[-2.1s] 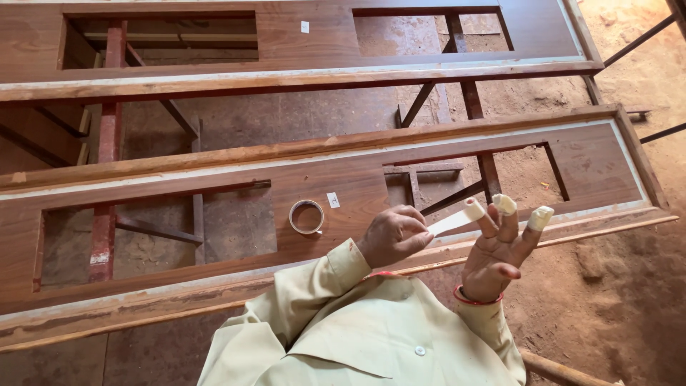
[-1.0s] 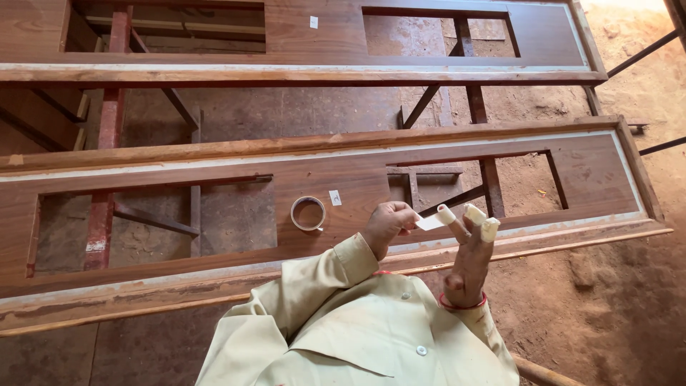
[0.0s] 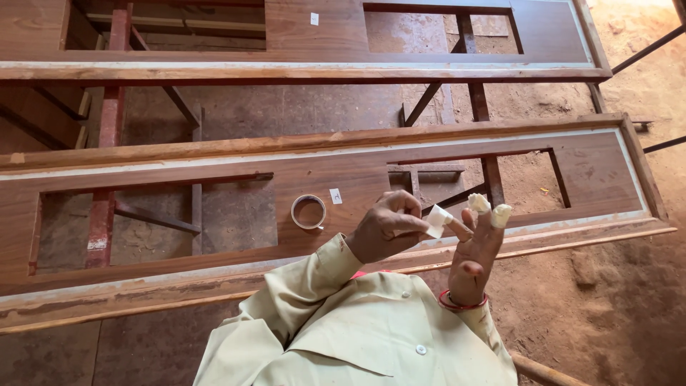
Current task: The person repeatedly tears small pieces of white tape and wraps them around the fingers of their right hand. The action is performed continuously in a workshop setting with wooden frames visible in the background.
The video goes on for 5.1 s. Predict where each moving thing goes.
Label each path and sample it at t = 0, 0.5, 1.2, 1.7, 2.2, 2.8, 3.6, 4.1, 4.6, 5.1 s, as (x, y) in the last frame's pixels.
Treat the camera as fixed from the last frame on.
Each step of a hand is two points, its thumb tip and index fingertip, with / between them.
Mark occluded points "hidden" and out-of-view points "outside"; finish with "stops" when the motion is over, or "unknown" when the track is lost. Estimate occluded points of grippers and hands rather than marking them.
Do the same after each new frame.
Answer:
roll of white masking tape: (309, 212) (309, 212) (309, 212) (309, 212) (309, 212) (309, 212) (305, 209) (368, 207) (387, 218) (374, 235)
strip of white tape: (437, 221) (435, 223) (438, 224) (430, 215) (429, 209) (434, 209) hidden hidden hidden hidden
left hand: (425, 240)/(428, 229) (418, 231)/(428, 223) (429, 229)/(435, 220) (425, 220)/(430, 196) (427, 217)/(433, 195) (382, 204)/(382, 183) (313, 226)/(309, 226) (363, 224)/(367, 219) (390, 247)/(392, 223) (377, 245)/(386, 222)
right hand: (477, 273)/(499, 209) (479, 283)/(502, 216) (484, 266)/(486, 206) (500, 253)/(475, 203) (487, 255)/(462, 201) (486, 224)/(452, 202) (465, 215)/(454, 241) (407, 226)/(409, 205) (402, 217)/(409, 212) (433, 213)/(445, 211)

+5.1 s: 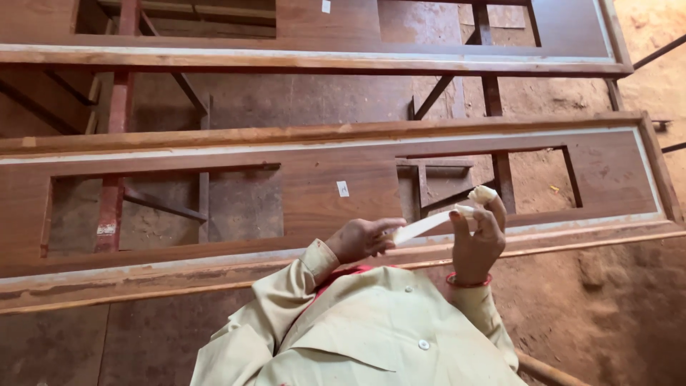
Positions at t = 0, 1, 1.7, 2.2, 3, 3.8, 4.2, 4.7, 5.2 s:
roll of white masking tape: (390, 236) (373, 232) (373, 243) (373, 250) (331, 218) stops
strip of white tape: (424, 225) (420, 224) (401, 221) (403, 218) (427, 227) (425, 220) (426, 224) (427, 225) (417, 232)
left hand: (391, 246)/(401, 223) (386, 230)/(385, 232) (386, 240)/(387, 238) (388, 236)/(388, 243) (377, 227)/(368, 200) (419, 224)/(410, 230) (425, 231)/(414, 235) (422, 231)/(410, 233) (414, 232)/(412, 213)
right hand: (451, 216)/(463, 214) (473, 226)/(486, 218) (392, 242)/(395, 231) (395, 236)/(401, 231) (476, 221)/(451, 207) (460, 225)/(456, 201) (440, 224)/(456, 198) (438, 225)/(458, 199) (438, 230)/(454, 202)

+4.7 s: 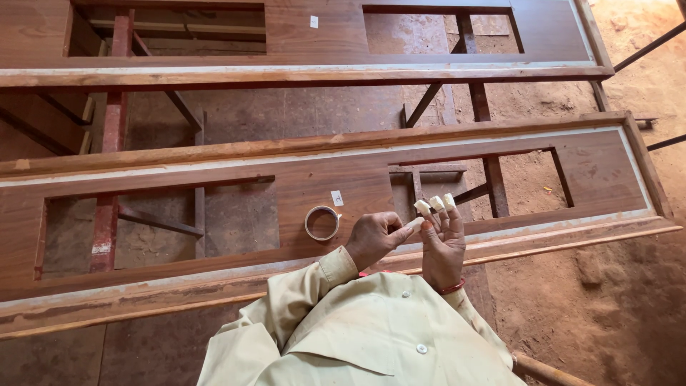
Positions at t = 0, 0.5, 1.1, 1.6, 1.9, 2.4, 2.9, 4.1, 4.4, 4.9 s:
strip of white tape: (416, 224) (407, 232) (398, 228) (396, 225) (402, 225) (411, 220) (444, 229) (438, 223) (410, 226) (434, 231)
left hand: (411, 230)/(400, 233) (404, 232)/(401, 214) (401, 210)/(402, 202) (390, 200)/(392, 195) (405, 193)/(404, 188) (413, 188)/(411, 186) (447, 232)/(444, 233) (420, 228)/(423, 224) (407, 208)/(412, 204) (426, 230)/(425, 227)
right hand: (427, 224)/(445, 197) (427, 229)/(441, 200) (447, 232)/(433, 197) (460, 250)/(444, 198) (449, 267)/(442, 200) (461, 266)/(464, 205) (509, 233)/(472, 186) (526, 277)/(530, 201) (478, 291)/(476, 206) (445, 282)/(485, 208)

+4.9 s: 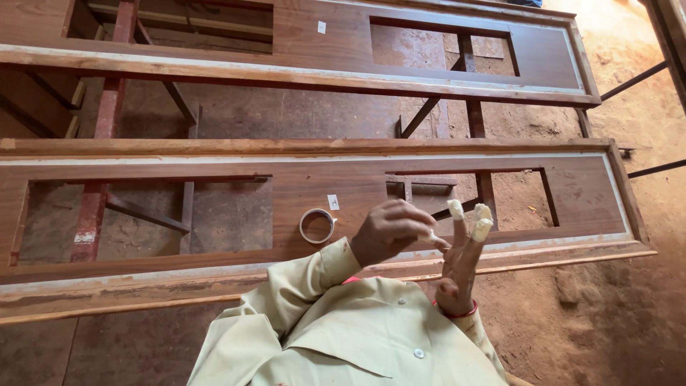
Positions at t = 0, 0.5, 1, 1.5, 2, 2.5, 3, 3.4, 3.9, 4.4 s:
strip of white tape: (435, 239) (451, 238) (444, 243) (447, 240) (443, 245) (442, 240) (452, 246) (444, 237) (433, 230) (423, 224)
left hand: (426, 238)/(427, 234) (430, 247)/(431, 237) (436, 244)/(433, 252) (438, 254)/(434, 254) (432, 246)/(429, 239) (439, 232)/(449, 217) (447, 248)/(451, 240) (434, 222)/(450, 223) (440, 241)/(448, 233) (416, 200)/(435, 201)
right hand: (445, 289)/(485, 220) (477, 299)/(524, 238) (439, 303)/(488, 234) (467, 303)/(519, 236) (541, 303)/(529, 221) (497, 310)/(529, 233) (524, 289)/(517, 218) (524, 271)/(502, 208) (509, 270)/(490, 209) (508, 258)/(480, 199)

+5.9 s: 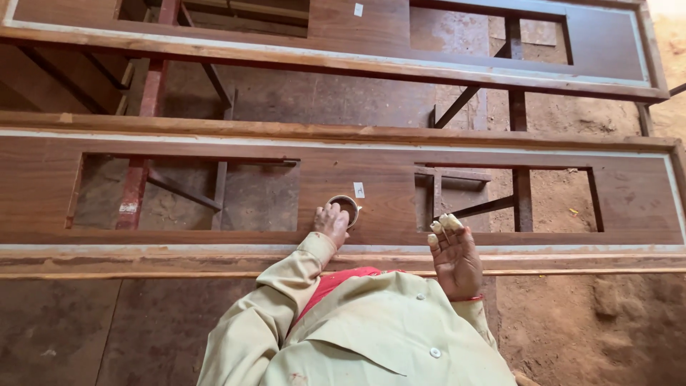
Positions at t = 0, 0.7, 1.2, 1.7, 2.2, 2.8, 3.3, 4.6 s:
roll of white masking tape: (342, 211) (410, 228) (400, 218) (392, 219) (395, 224) (394, 213) (392, 225) (396, 235)
strip of white tape: hidden hidden (421, 223) (418, 230) (425, 234) (434, 225) (441, 230) (404, 231)
left hand: (347, 233)/(343, 223) (396, 248)/(399, 240) (404, 234)/(399, 222) (402, 236)/(393, 203) (403, 238)/(407, 209) (402, 225)/(403, 205) (407, 228)/(408, 228) (399, 236)/(397, 226)
right hand: (469, 229)/(452, 220) (421, 226)/(420, 218) (433, 221)/(439, 220) (438, 230)/(448, 224) (450, 234)/(457, 232) (470, 229)/(480, 227) (489, 227)/(496, 221) (406, 241)/(414, 241)

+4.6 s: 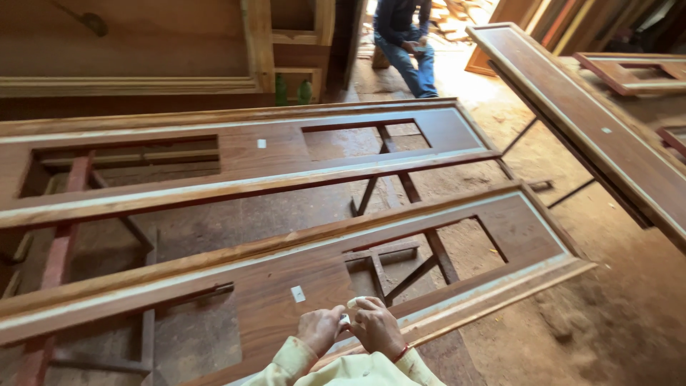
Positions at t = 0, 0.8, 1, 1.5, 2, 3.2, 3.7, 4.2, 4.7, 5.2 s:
roll of white masking tape: (342, 325) (342, 339) (338, 342) (326, 350) (281, 328) (299, 321) stops
strip of white tape: (347, 318) (347, 325) (347, 326) (372, 323) (398, 319) (387, 298) (394, 311) (388, 311) (386, 309) (369, 311)
left hand: (345, 325)/(340, 315) (344, 332)/(342, 332) (345, 333)/(345, 334) (342, 329)/(342, 337) (306, 333)/(305, 311) (384, 302)/(383, 301) (398, 313)/(391, 310) (391, 317)/(382, 299) (378, 319)/(379, 311) (361, 292)/(365, 284)
right hand: (350, 328)/(358, 325) (355, 328)/(354, 308) (348, 333)/(349, 326) (350, 327)/(354, 326) (404, 300)/(397, 299) (414, 296)/(414, 284) (396, 302)/(424, 280) (388, 305)/(416, 278) (390, 304)/(408, 272) (374, 329)/(392, 277)

